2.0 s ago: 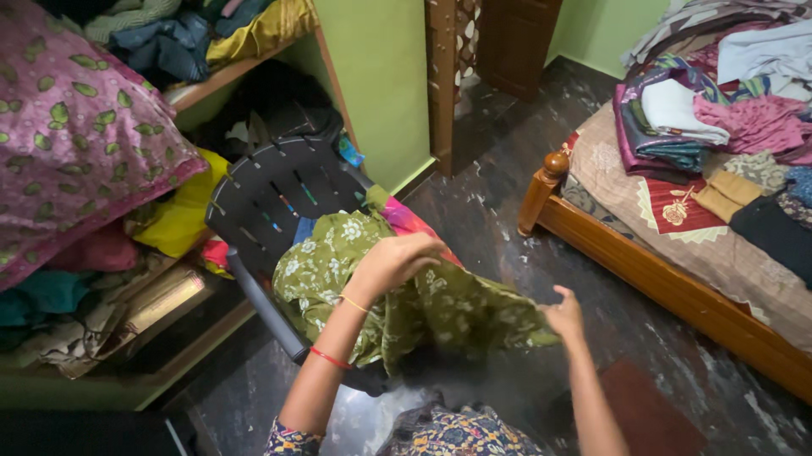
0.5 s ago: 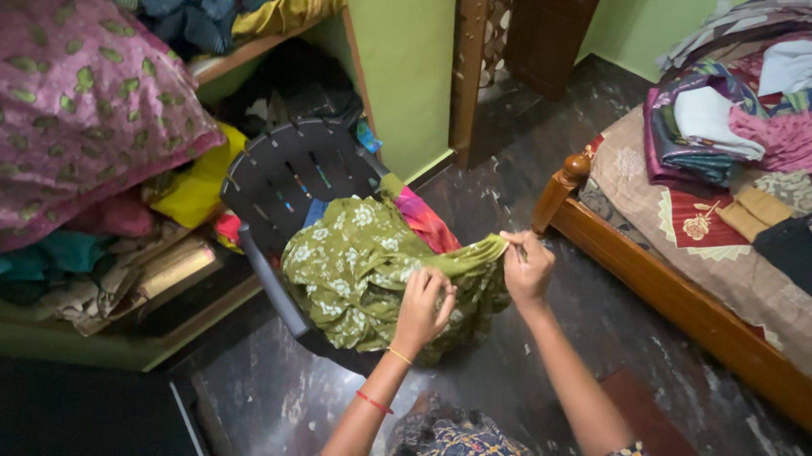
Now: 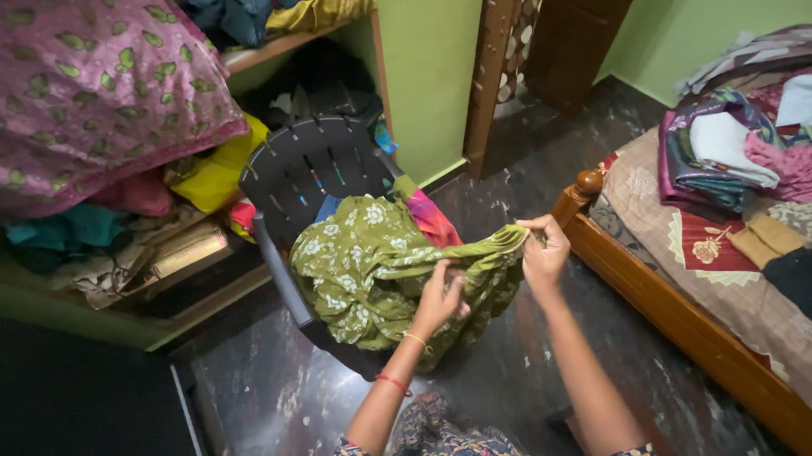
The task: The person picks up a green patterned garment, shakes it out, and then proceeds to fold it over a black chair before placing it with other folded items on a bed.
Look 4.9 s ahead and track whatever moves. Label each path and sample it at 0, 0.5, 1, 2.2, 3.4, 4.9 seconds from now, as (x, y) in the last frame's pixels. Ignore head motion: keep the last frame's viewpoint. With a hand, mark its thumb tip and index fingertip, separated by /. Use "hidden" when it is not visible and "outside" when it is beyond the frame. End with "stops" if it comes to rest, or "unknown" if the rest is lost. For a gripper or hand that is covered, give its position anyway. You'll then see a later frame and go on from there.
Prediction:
green floral saree: (387, 276) (386, 277) (390, 280) (403, 274) (399, 249) (417, 248)
left hand: (460, 279)/(458, 264) (503, 314)/(488, 279) (505, 332)/(513, 312) (453, 286)/(455, 277) (441, 285)/(443, 281) (444, 251)/(436, 249)
right hand: (523, 227)/(522, 228) (527, 226)/(525, 226) (529, 226)/(527, 227) (619, 260)/(624, 263) (602, 231)/(607, 228) (554, 150)/(556, 146)

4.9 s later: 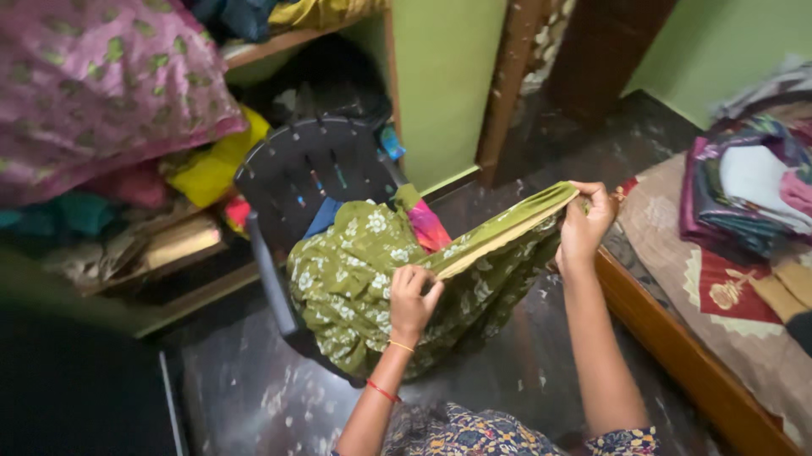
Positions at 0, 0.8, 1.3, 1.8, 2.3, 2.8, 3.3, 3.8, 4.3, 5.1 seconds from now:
green floral saree: (412, 279) (416, 282) (437, 291) (437, 302) (424, 305) (405, 303) (404, 292) (406, 262) (403, 275) (386, 269)
left hand: (440, 284)/(432, 281) (373, 294)/(370, 289) (420, 253)/(423, 228) (470, 250)/(476, 241) (470, 256)/(461, 244) (401, 238)/(401, 242) (307, 263)/(303, 233) (182, 286)/(175, 272) (176, 255)/(193, 253) (431, 249)/(430, 236)
right hand: (568, 192)/(570, 188) (515, 171)/(515, 171) (544, 235)/(544, 233) (484, 268)/(483, 242) (488, 232)/(479, 224) (460, 221)/(451, 211) (514, 179)/(505, 167) (605, 128)/(602, 116) (581, 128)/(579, 116) (480, 168)/(473, 160)

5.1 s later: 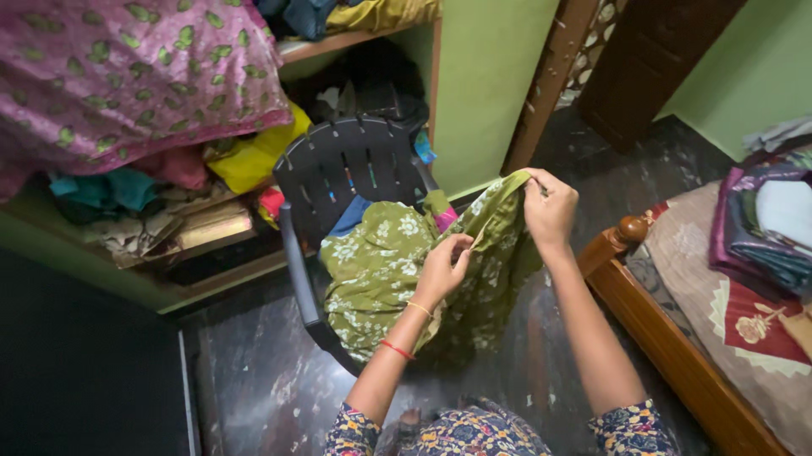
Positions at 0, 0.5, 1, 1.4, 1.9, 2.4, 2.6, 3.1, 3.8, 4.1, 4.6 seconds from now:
green floral saree: (425, 269) (425, 270) (428, 272) (432, 272) (435, 273) (434, 290) (431, 298) (422, 296) (428, 277) (431, 263) (430, 274)
left hand: (469, 253)/(469, 241) (481, 257)/(473, 252) (486, 275)/(486, 264) (475, 262)/(470, 254) (404, 263)/(402, 260) (375, 249)/(373, 224) (400, 241)/(410, 224) (423, 241)/(428, 220) (339, 277)/(338, 273) (350, 322)/(337, 316) (302, 300)/(291, 296)
right hand: (531, 177)/(524, 169) (531, 179)/(525, 171) (529, 178)/(522, 170) (526, 176)/(520, 168) (524, 170)/(520, 161) (542, 196)/(540, 188) (513, 224)/(511, 199) (468, 226)/(452, 221) (497, 156)/(485, 149) (507, 134)/(497, 124) (502, 148)/(491, 140)

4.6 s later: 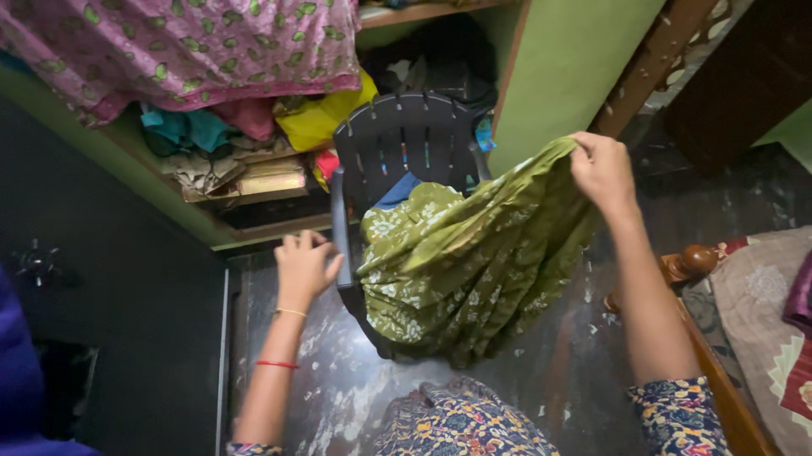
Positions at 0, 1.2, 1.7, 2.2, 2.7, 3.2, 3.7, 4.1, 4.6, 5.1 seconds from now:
green floral saree: (472, 260) (439, 224) (428, 245) (454, 264) (462, 296) (463, 312) (459, 323) (462, 326) (459, 333) (458, 332)
left hand: (345, 259)/(335, 253) (382, 273)/(391, 273) (426, 293)/(432, 295) (510, 360)/(516, 366) (554, 424)/(559, 415) (540, 441)/(545, 442) (529, 417)/(544, 423) (520, 404)/(545, 414) (524, 415)/(544, 420) outside/(511, 451)
right hand: (577, 145)/(567, 135) (437, 77)/(428, 59) (546, 180)/(556, 162) (619, 310)/(642, 295) (599, 394)/(593, 389) (592, 424)/(596, 412) (594, 432)/(598, 430) outside outside outside

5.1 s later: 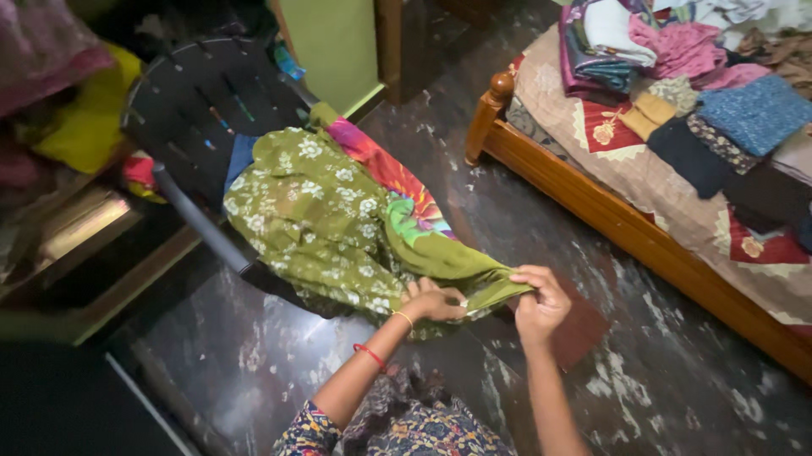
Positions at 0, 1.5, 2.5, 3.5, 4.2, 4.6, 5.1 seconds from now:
green floral saree: (355, 234) (370, 229) (366, 233) (443, 218) (447, 235) (468, 268) (523, 278)
left hand: (462, 312)/(453, 298) (462, 251)/(434, 213) (490, 260)/(480, 243) (594, 314)/(579, 287) (460, 126)/(465, 114) (473, 242)/(484, 224) (497, 273)/(496, 257)
right hand: (529, 290)/(518, 278) (581, 220)/(599, 213) (590, 224)/(606, 216) unknown

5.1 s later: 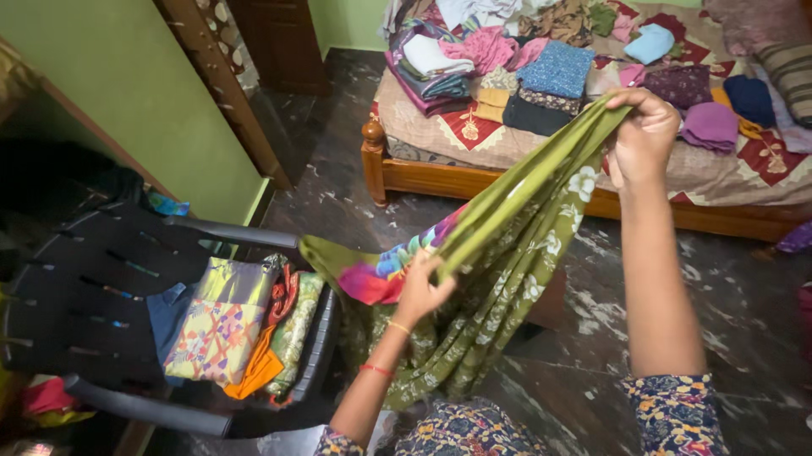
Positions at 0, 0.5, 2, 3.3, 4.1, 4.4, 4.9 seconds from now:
green floral saree: (469, 272) (482, 276) (491, 285) (476, 266) (498, 283) stops
left hand: (450, 280)/(441, 268) (454, 303)/(447, 297) (482, 278)/(482, 270) (446, 261)/(438, 256) (495, 297)/(491, 276) (505, 311)/(497, 295) (465, 300)/(464, 297)
right hand: (602, 111)/(608, 108) (598, 119)/(601, 112) (609, 146)/(615, 138) (602, 142)/(608, 136) (636, 154)/(642, 157) (628, 151)/(633, 150) (633, 142)/(634, 139)

